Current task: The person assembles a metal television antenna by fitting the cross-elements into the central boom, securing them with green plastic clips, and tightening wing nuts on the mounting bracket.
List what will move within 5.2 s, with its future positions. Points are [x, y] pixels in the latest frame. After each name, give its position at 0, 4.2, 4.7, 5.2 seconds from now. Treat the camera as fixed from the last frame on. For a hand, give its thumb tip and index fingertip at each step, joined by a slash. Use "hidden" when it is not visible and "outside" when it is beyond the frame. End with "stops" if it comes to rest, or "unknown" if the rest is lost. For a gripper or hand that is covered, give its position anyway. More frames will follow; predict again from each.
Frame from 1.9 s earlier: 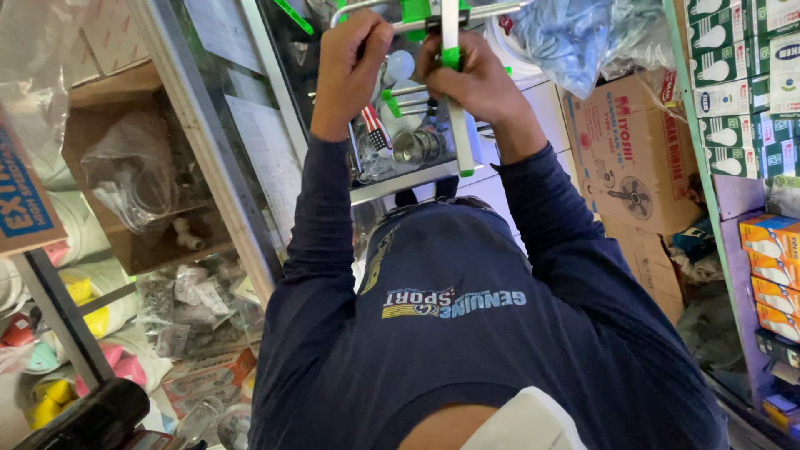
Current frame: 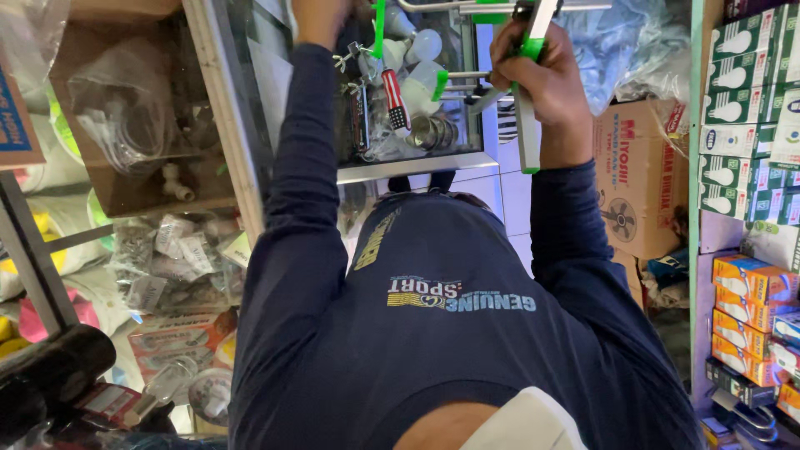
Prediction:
metal TV antenna with green fittings: [519, 19] [505, 10] [481, 7] outside
long green plastic clip: [379, 27] hidden [409, 6] outside
right hand: [504, 68]/[503, 61] [482, 82]/[481, 76] [468, 76]/[453, 53] [457, 67]/[455, 7]

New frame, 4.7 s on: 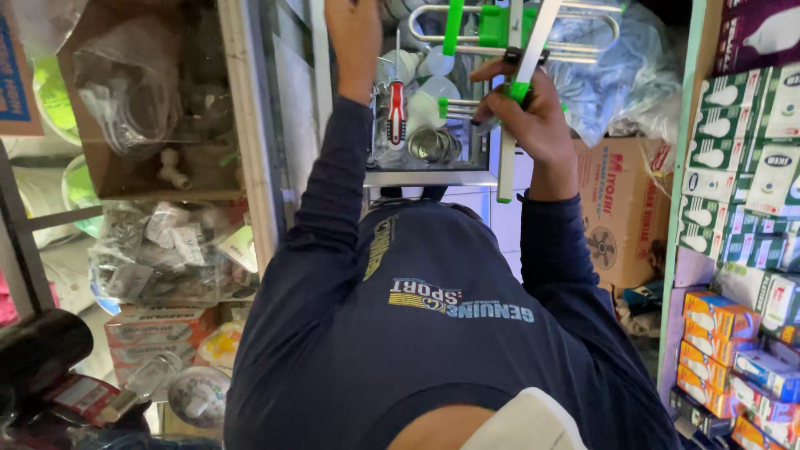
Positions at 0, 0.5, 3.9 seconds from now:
metal TV antenna with green fittings: [515, 35] [514, 13] outside
long green plastic clip: [452, 25] outside outside
left hand: outside/[382, 4] outside outside
right hand: [494, 97]/[483, 74] [485, 87]/[490, 32] outside

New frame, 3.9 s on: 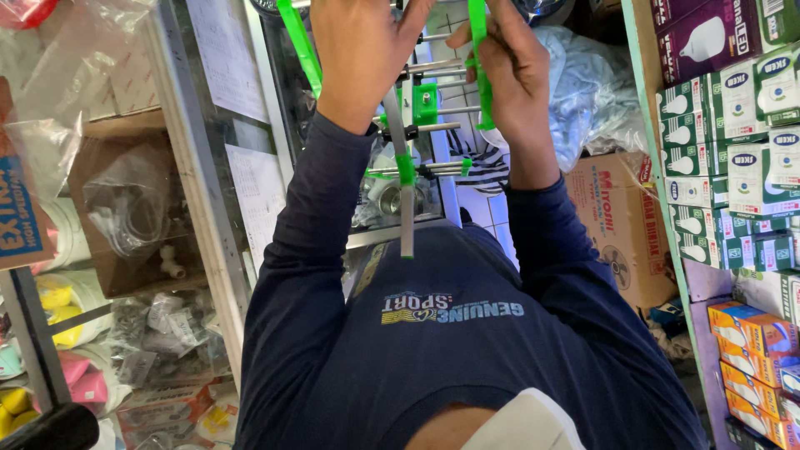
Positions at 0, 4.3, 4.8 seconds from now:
long green plastic clip: [300, 48] [308, 73] [309, 70]
long green plastic clip: [480, 63] [468, 87] [471, 76]
right hand: [486, 40]/outside [449, 129]/[480, 85] [453, 94]/[487, 39]

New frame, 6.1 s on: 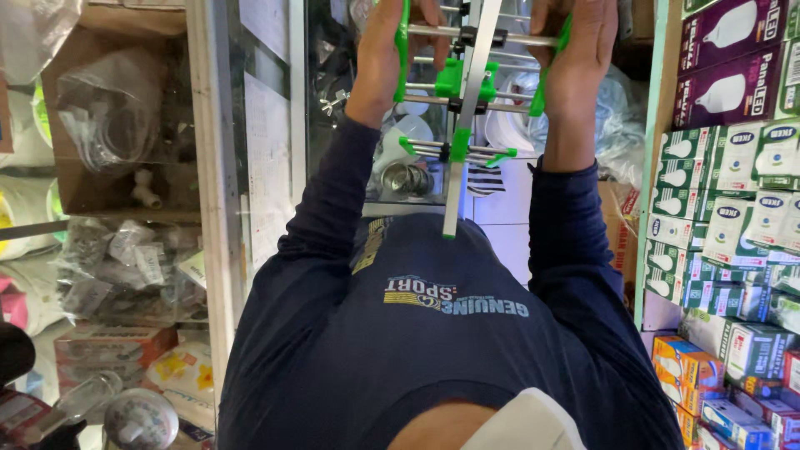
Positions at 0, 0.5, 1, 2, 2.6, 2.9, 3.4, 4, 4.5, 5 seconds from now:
metal TV antenna with green fittings: [468, 80] [471, 52] [457, 45] [494, 68] [481, 53] [463, 65] [454, 78] [521, 79] [473, 85] [434, 87]
long green plastic clip: [402, 50] [400, 47] [407, 54] [400, 62] [386, 77] [382, 68] [376, 55] hidden hidden [380, 75]
long green plastic clip: [550, 65] [546, 65] [554, 69] [549, 80] [526, 76] [509, 78] [528, 68] [657, 68] [640, 91] [593, 67]
left hand: outside/[429, 23] outside/[430, 24] outside/[442, 20] [391, 10]/[415, 40] [392, 32]/[402, 52] [377, 38]/[389, 58] [398, 38]/[400, 66] [324, 64]/[322, 70] [333, 140]/[327, 132] [345, 114]/[336, 112]
right hand: outside/[560, 3] outside/[549, 12] [564, 10]/[567, 4] [604, 54]/[576, 51] [555, 100]/[540, 105] [504, 108]/[470, 115] [468, 65]/[439, 68] [543, 55]/[528, 60] [521, 66]/[494, 67] [476, 74]/[472, 73]

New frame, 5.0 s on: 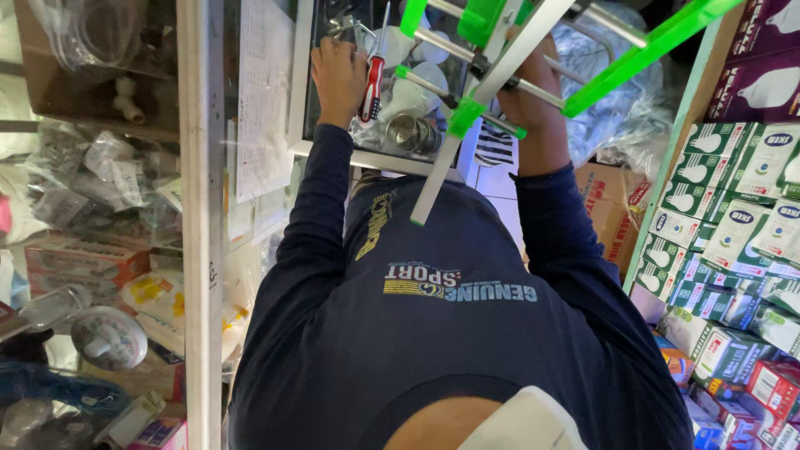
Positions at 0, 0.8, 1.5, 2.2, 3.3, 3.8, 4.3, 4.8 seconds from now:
metal TV antenna with green fittings: [506, 27] [495, 44] [464, 43] [447, 28] [464, 220] stops
long green plastic clip: [414, 15] [404, 17] [371, 10] [356, 12] hidden hidden hidden hidden
long green plastic clip: [650, 53] [625, 51] [572, 40] [534, 32] hidden hidden hidden hidden
metal mounting bracket with wing nuts: [350, 32] [333, 78] [336, 104] [353, 96] [340, 137] [336, 147] [330, 160] [299, 268]
left hand: [363, 56]/[353, 51] [320, 86]/[324, 93] [321, 121]/[317, 104] [330, 129]/[325, 113] [338, 93]/[340, 104] [329, 106]/[336, 121] [323, 113]/[334, 123] [292, 177]/[315, 165]
right hand: [520, 35]/[516, 33] [484, 79]/[485, 57] [473, 56]/[460, 51] [449, 61]/[451, 34] [560, 226]/[562, 203] [544, 227]/[545, 211] [526, 227]/[526, 214] [476, 261]/[472, 248]

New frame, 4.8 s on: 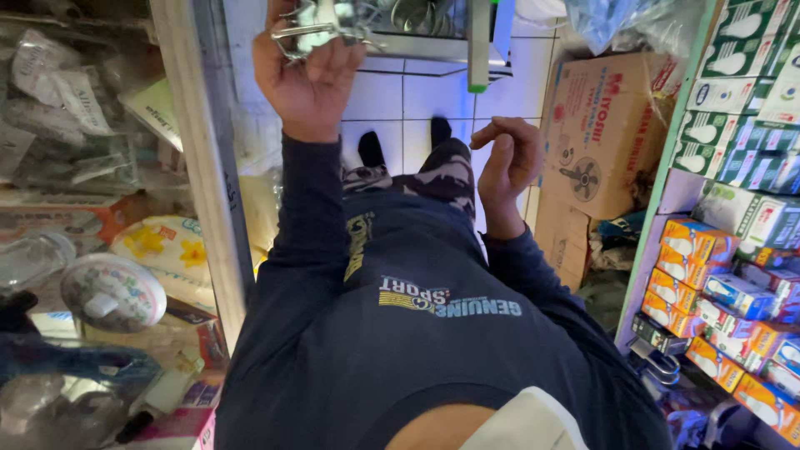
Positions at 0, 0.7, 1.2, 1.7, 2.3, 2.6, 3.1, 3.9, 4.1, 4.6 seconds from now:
metal mounting bracket with wing nuts: [322, 27] [544, 293] [593, 293] [564, 267] [495, 207] [485, 188] [478, 187] [487, 198] stops
left hand: [274, 31]/[303, 5] [525, 340]/[542, 274] [563, 314]/[598, 287] [543, 268]/[564, 254] [493, 176]/[502, 183] [489, 176]/[494, 170] [486, 179]/[488, 174] [496, 193]/[498, 187] stops
right hand: [508, 135]/[502, 121] [565, 282]/[580, 260] [639, 301]/[636, 277] [597, 271]/[607, 265] [524, 214]/[527, 205] [513, 191]/[516, 176] [513, 195]/[510, 182] [515, 202]/[520, 189] [512, 204]/[518, 194] [517, 209]/[520, 201]

